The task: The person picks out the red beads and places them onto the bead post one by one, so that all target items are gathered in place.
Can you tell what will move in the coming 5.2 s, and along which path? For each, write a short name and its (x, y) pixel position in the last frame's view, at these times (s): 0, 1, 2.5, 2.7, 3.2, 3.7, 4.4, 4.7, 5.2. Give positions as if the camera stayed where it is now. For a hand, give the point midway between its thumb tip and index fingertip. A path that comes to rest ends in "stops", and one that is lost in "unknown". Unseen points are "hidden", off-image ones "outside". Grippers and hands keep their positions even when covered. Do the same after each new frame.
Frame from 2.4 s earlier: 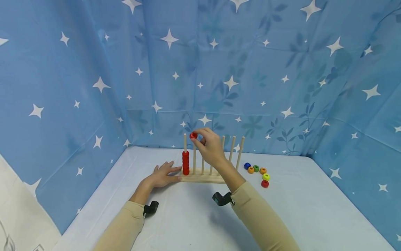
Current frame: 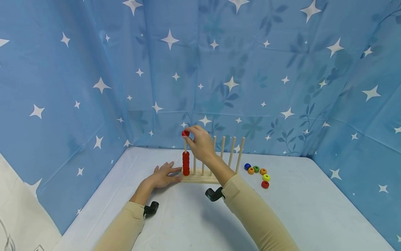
red wooden bead: (185, 133) (186, 136) (186, 150) stops
right hand: (186, 134) (185, 136) (192, 136) (195, 137) (205, 142) (213, 145) (223, 144) (228, 143) (234, 142)

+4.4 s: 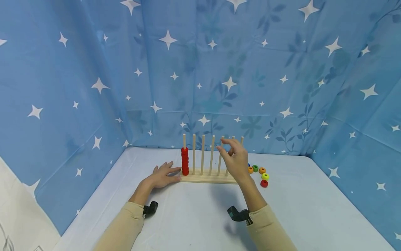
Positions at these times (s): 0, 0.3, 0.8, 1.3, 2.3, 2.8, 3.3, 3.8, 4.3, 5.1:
right hand: (221, 144) (227, 143) (233, 141) (241, 140) (253, 143) (258, 146) (261, 152) (262, 164) (266, 176) (266, 184)

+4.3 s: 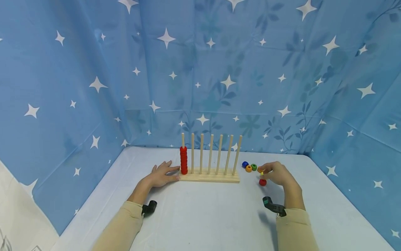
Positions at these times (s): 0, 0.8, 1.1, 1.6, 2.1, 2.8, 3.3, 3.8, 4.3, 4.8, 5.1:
red wooden bead: (263, 182) (262, 182) (262, 182) (261, 168) (258, 150) (250, 140) (240, 139) (229, 139) (219, 141) (211, 139) (207, 136)
right hand: (264, 175) (264, 183) (264, 184) (262, 171) (260, 151) (252, 140) (241, 139) (230, 140) (221, 141) (213, 139) (209, 137)

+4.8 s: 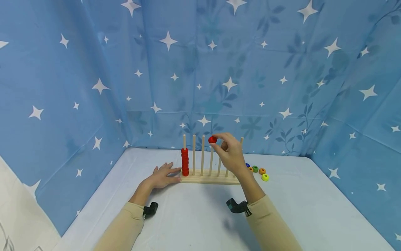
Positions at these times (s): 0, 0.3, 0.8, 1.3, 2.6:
red wooden bead: (212, 140) (209, 138) (201, 138) (196, 136) (186, 133)
right hand: (214, 141) (210, 139) (203, 138) (198, 137) (186, 133)

